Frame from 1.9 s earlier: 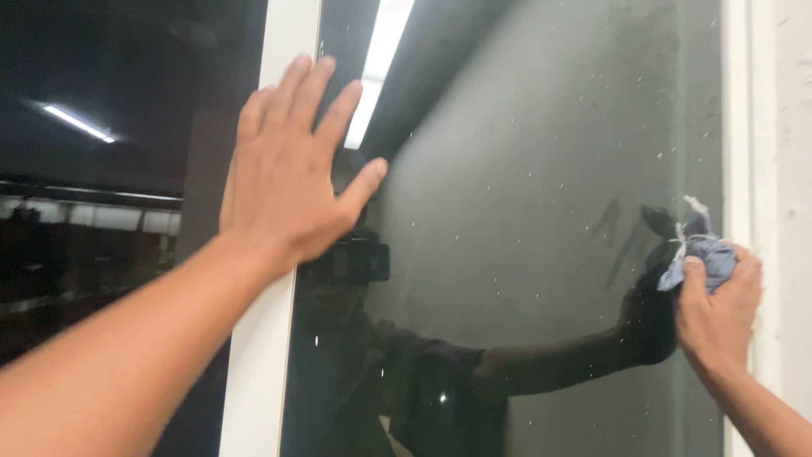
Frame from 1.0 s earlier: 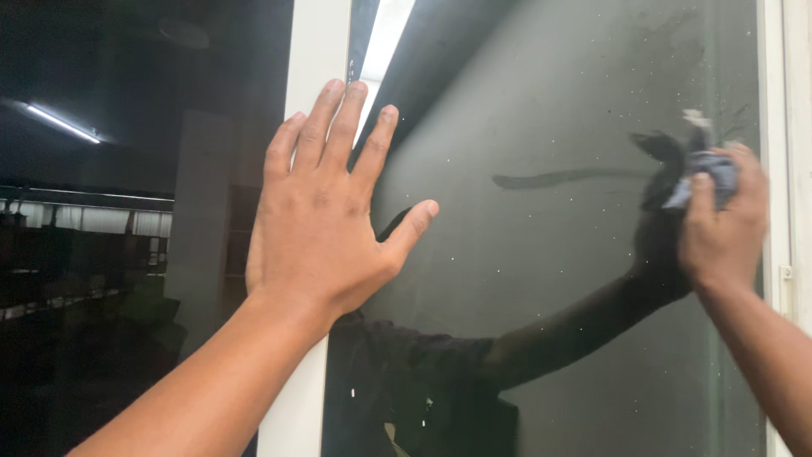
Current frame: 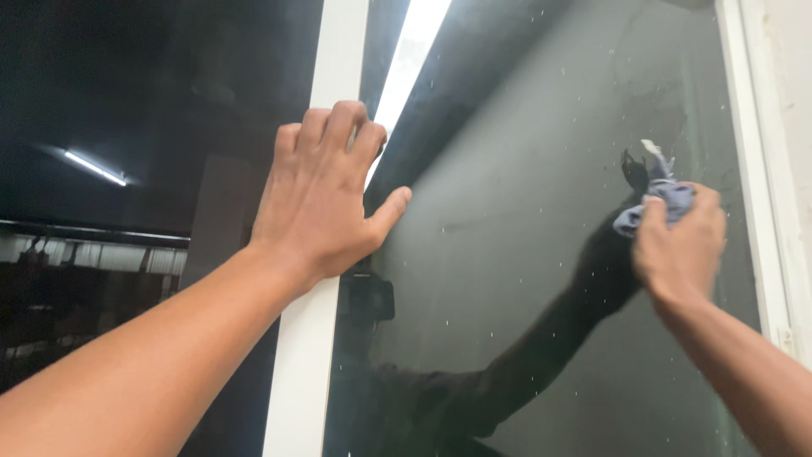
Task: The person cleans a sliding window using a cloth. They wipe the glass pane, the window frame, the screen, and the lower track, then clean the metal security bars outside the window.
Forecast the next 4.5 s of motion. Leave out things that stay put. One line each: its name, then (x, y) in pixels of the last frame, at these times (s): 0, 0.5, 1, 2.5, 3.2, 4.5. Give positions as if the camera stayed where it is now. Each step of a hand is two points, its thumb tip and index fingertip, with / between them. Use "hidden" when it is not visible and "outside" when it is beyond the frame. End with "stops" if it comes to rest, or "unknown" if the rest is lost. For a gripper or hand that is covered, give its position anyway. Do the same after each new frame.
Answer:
frayed blue cloth: (658, 203) (513, 127) (678, 101) outside outside outside
left hand: (402, 198)/(378, 142) (403, 142)/(399, 85) (430, 112)/(411, 91) outside outside outside
right hand: (655, 199)/(686, 189) (520, 145)/(530, 99) (686, 103)/(721, 87) (773, 3)/outside outside outside

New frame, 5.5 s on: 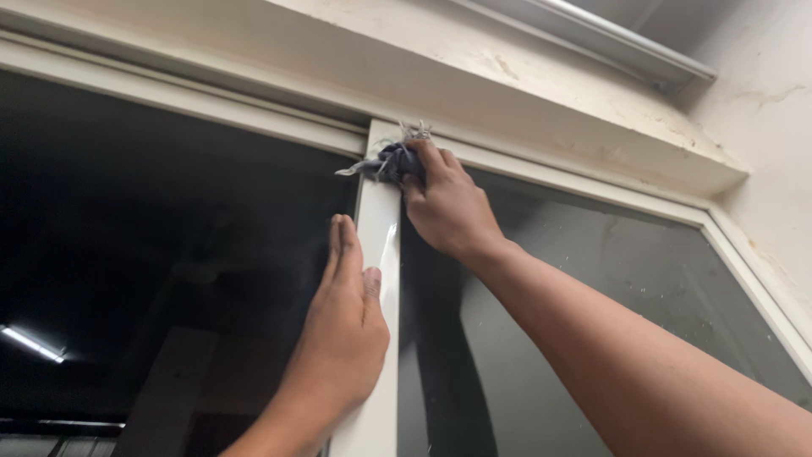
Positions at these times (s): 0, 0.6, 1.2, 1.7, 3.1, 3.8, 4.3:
frayed blue cloth: (395, 160) (393, 182) (400, 227) (500, 260) (675, 409) outside outside
white-framed sliding glass window panel: (584, 406) (584, 406) (584, 406) (584, 406) (584, 406) (584, 406) outside
left hand: (373, 270)/(342, 220) (383, 286)/(369, 230) (380, 304)/(360, 250) (366, 307)/(337, 248) outside/(477, 388) outside/(405, 419) outside/(395, 435)
right hand: (406, 183)/(410, 145) (414, 220)/(403, 175) (412, 267)/(408, 224) (502, 292)/(517, 249) (681, 449)/(708, 415) outside outside

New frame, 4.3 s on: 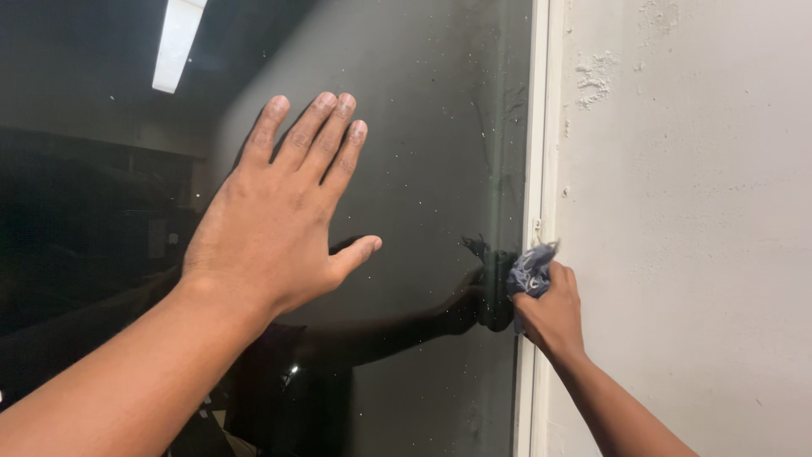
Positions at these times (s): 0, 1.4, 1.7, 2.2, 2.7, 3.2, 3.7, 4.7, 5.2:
frayed blue cloth: (532, 273) (490, 222) (374, 216) (367, 204) (293, 156) (381, 78) (375, 129) (387, 143) (389, 124)
white-framed sliding glass window panel: (292, 241) (328, 252) (172, 265) outside outside outside stops
left hand: (383, 242)/(363, 115) (304, 273)/(298, 150) (190, 285)/(180, 144) (44, 287)/(42, 127) outside (239, 214)/(226, 90) (240, 207)/(227, 79) (214, 217)/(206, 86) (267, 96)/(241, 20)
right hand: (522, 293)/(537, 268) (491, 247)/(512, 206) (375, 245)/(389, 195) (377, 241)/(386, 194) (275, 203)/(283, 160) (381, 97)/(381, 57) (368, 141)/(388, 111) (367, 137)/(372, 158) (371, 139)/(409, 116)

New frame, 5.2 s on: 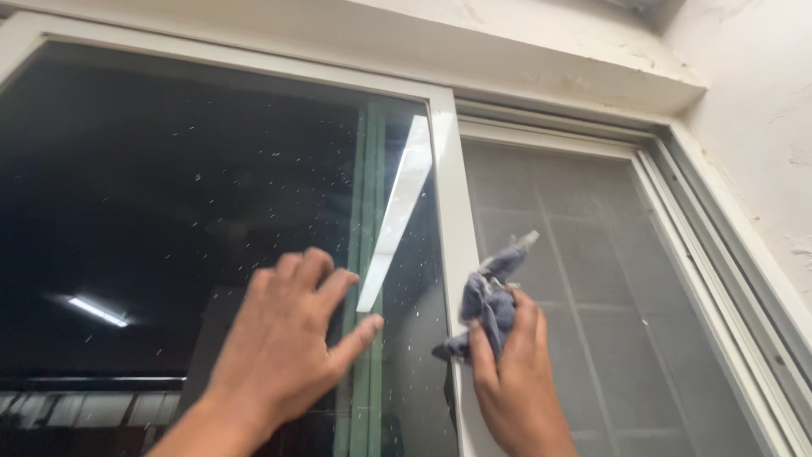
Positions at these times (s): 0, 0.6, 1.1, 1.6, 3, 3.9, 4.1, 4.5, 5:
frayed blue cloth: (488, 302) (455, 207) (433, 128) (461, 98) (426, 176) (479, 309) (457, 266) (472, 303) (458, 258)
left hand: (374, 322)/(348, 268) (374, 242)/(316, 157) (370, 239)/(319, 168) (370, 234)/(334, 159) (359, 207)/(328, 142) (368, 303)/(319, 210) (369, 301)/(323, 205) (374, 307)/(329, 214) (377, 310)/(327, 213)
right hand: (475, 324)/(506, 288) (440, 234)/(469, 192) (428, 148)/(448, 117) (455, 103)/(452, 117) (424, 200)/(437, 175) (459, 326)/(489, 300) (455, 288)/(479, 253) (460, 321)/(487, 296) (445, 280)/(471, 257)

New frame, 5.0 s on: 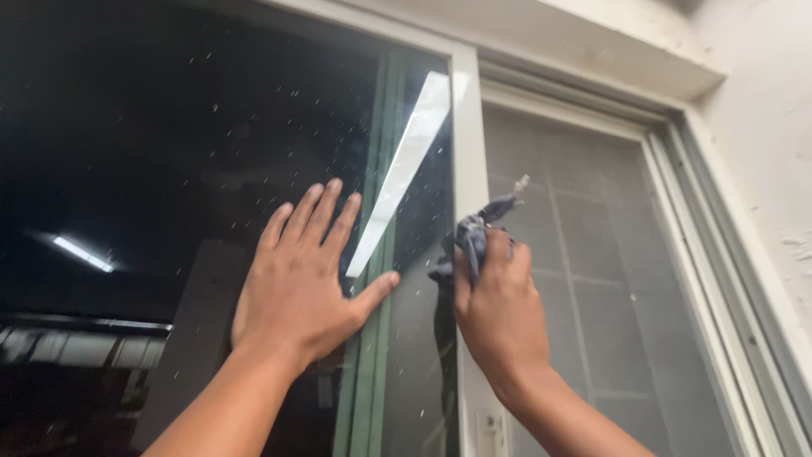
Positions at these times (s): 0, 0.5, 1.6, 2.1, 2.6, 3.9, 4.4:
frayed blue cloth: (473, 237) (495, 211) (491, 260) (480, 287) (507, 299) outside outside
left hand: (397, 279)/(355, 185) (392, 279)/(351, 187) (396, 315)/(357, 222) (393, 323)/(352, 233) (380, 370)/(342, 272) outside/(332, 377) outside/(332, 397)
right hand: (460, 257)/(486, 237) (480, 220)/(502, 218) (482, 273)/(499, 264) (473, 310)/(495, 283) (495, 312)/(508, 313) outside outside

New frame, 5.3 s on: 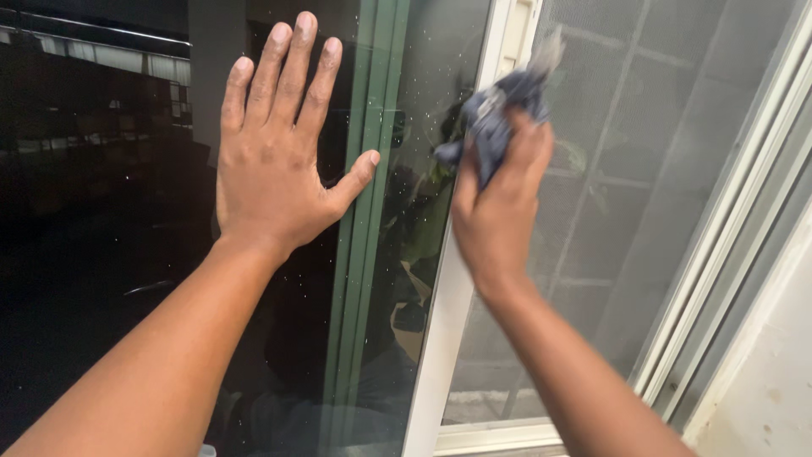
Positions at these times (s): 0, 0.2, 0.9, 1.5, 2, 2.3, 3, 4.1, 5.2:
frayed blue cloth: (495, 118) (474, 227) (490, 211) (491, 177) (478, 246) (437, 291) (470, 271) (445, 363) (497, 409)
white-framed sliding glass window panel: (222, 121) (222, 121) (222, 121) (222, 121) (222, 121) (222, 121) (222, 121) (222, 121) (335, 362)
left hand: (374, 154)/(332, 41) (367, 177)/(324, 71) (346, 222)/(301, 130) (342, 256)/(291, 170) (344, 271)/(292, 195) (344, 278)/(291, 202) (343, 301)/(292, 226) (347, 377)/(304, 320) outside/(405, 425)
right hand: (476, 150)/(512, 114) (453, 244)/(485, 211) (475, 216)/(498, 204) (473, 181)/(496, 173) (463, 243)/(486, 232) (419, 307)/(452, 279) (459, 275)/(476, 261) (438, 370)/(458, 348) (512, 452)/(504, 408)

